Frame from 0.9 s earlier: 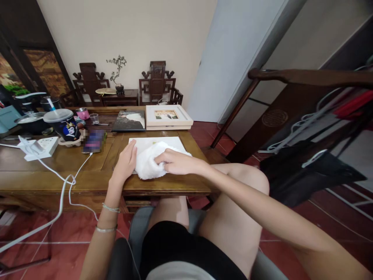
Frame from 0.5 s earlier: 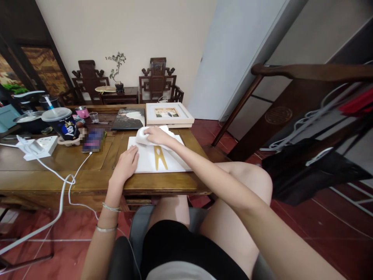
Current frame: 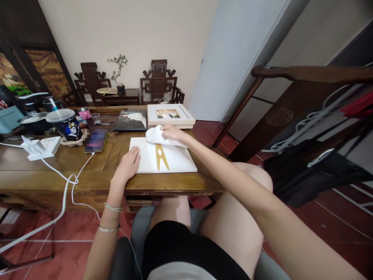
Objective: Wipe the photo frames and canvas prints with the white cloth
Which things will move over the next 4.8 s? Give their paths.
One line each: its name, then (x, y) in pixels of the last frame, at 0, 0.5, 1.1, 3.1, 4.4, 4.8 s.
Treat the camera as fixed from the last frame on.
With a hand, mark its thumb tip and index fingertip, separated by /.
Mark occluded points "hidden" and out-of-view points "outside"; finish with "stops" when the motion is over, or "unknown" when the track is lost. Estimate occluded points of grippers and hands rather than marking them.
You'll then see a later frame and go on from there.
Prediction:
white cloth: (160, 136) (188, 160) (171, 134) (162, 134) (159, 135) (176, 136)
right hand: (166, 137)/(164, 136) (206, 167)/(207, 164) (180, 139)/(180, 136) (165, 135)/(163, 133) (162, 134)/(159, 138) (180, 138)/(177, 140)

